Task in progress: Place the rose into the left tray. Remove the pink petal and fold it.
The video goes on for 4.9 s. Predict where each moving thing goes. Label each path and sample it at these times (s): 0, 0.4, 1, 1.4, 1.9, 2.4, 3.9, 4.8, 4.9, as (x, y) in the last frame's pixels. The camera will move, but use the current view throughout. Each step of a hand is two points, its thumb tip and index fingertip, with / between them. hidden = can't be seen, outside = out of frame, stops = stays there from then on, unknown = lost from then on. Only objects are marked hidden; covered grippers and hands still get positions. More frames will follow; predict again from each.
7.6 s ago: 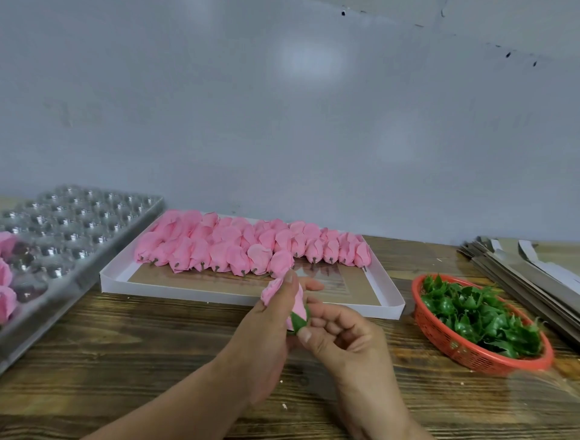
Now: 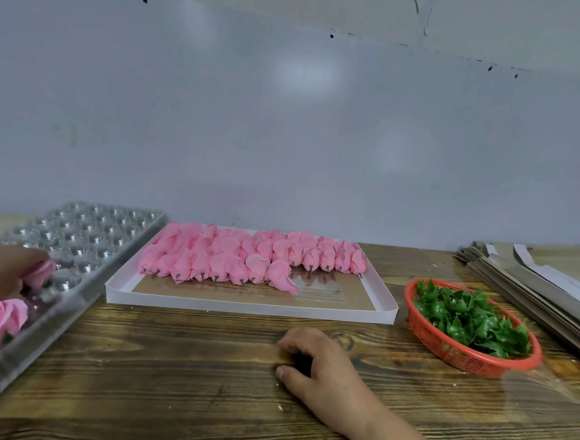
pink petal rosebud: (280, 276) (280, 276) (280, 276) (280, 276) (280, 276) (274, 278) (306, 314) (292, 293) (292, 296)
right hand: (276, 361)/(274, 347) (275, 359)/(273, 343) (274, 359)/(273, 345) (285, 360)/(277, 348) (297, 297)/(284, 298) (280, 274)/(266, 269) (317, 320)/(295, 300) (306, 311)/(311, 309) (297, 315)/(302, 304)

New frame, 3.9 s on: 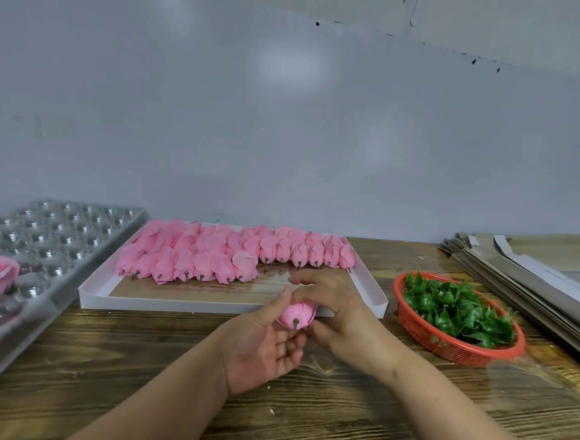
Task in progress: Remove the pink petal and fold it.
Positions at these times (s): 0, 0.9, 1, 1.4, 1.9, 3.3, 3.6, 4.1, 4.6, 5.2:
pink petal rosebud: (296, 314) (282, 292) (281, 295) (285, 309) (294, 316) (304, 290) (287, 295) (274, 307) (274, 315) (272, 302)
left hand: (298, 289)/(320, 318) (281, 286)/(296, 290) (282, 287)/(298, 292) (292, 303)/(302, 304) (301, 320)/(309, 311) (350, 332)/(339, 323) (320, 315)/(317, 301) (274, 277)/(299, 287) (273, 280)/(308, 293) (306, 293)/(316, 295)
right hand: (308, 319)/(285, 299) (296, 311)/(301, 308) (287, 315)/(293, 303) (293, 315)/(294, 294) (309, 304)/(304, 311) (310, 293)/(309, 291) (301, 299)/(290, 304) (276, 325)/(277, 305) (277, 327)/(275, 315) (285, 319)/(276, 319)

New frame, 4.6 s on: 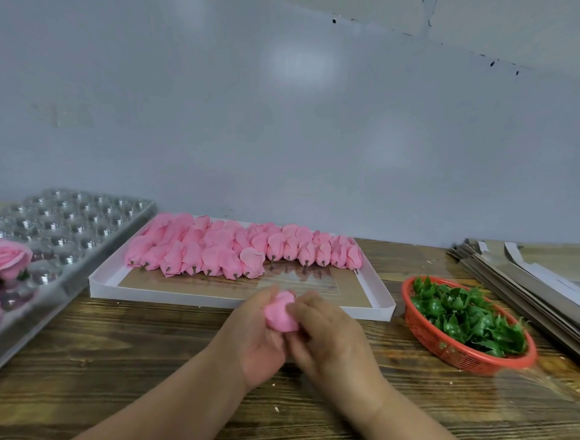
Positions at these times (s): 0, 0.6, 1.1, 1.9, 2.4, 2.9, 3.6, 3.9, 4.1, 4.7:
pink petal rosebud: (282, 312) (281, 300) (285, 302) (279, 302) (285, 304) (285, 312) (283, 305) (279, 297) (275, 300) (277, 309)
left hand: (281, 277)/(316, 292) (316, 291)/(325, 294) (308, 284)/(309, 278) (305, 286)/(322, 292) (298, 278)/(309, 302) (290, 276)/(309, 293) (308, 284)/(326, 299) (317, 293)/(332, 309) (314, 306)/(322, 297) (299, 281)/(321, 304)
right hand: (285, 325)/(282, 313) (294, 317)/(285, 317) (285, 322)/(289, 300) (277, 333)/(277, 315) (280, 331)/(281, 318) (276, 336)/(279, 311) (276, 330)/(283, 319) (278, 325)/(280, 306) (277, 330)/(276, 313) (282, 328)/(281, 325)

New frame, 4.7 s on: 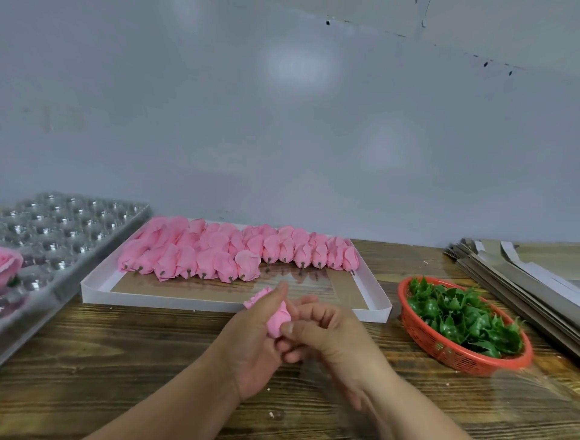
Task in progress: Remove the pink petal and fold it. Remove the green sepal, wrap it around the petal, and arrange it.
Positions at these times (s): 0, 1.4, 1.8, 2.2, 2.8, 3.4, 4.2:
pink petal rosebud: (271, 312) (277, 322) (274, 322) (273, 322) (273, 321) (272, 321) (264, 302)
green sepal: hidden hidden hidden hidden hidden (445, 287) (314, 303)
left hand: (293, 284)/(316, 306) (301, 296)/(300, 321) (299, 296)/(297, 321) (299, 297)/(297, 320) (298, 296)/(295, 318) (297, 295)/(296, 317) (261, 261)/(278, 287)
right hand: (276, 332)/(275, 329) (451, 309)/(452, 316) (438, 306)/(445, 305) (435, 320)/(429, 299) (443, 308)/(436, 293) (447, 289)/(441, 278) (318, 312)/(307, 289)

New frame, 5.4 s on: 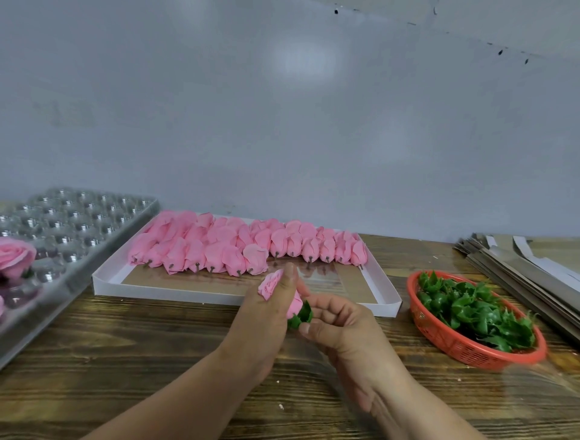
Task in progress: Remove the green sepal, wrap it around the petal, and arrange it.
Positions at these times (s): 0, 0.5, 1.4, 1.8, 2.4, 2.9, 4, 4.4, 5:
pink petal rosebud: (280, 293) (277, 291) (279, 294) (276, 294) (280, 294) (271, 293) (287, 303) (290, 304) (295, 285)
green sepal: (301, 315) (294, 318) (298, 315) (292, 320) (298, 316) (290, 312) (297, 308) (299, 312) (316, 298)
left hand: (294, 267)/(312, 299) (280, 262)/(313, 272) (284, 264)/(314, 278) (285, 264)/(309, 280) (293, 267)/(318, 279) (268, 259)/(302, 272) (278, 270)/(314, 278) (284, 274)/(319, 283) (315, 283)/(339, 300)
right hand: (293, 337)/(286, 303) (296, 333)/(278, 303) (293, 330)/(286, 295) (294, 326)/(292, 310) (297, 316)/(297, 320) (291, 322)/(281, 318) (284, 322)/(286, 301) (290, 321)/(293, 292) (299, 304)/(295, 296)

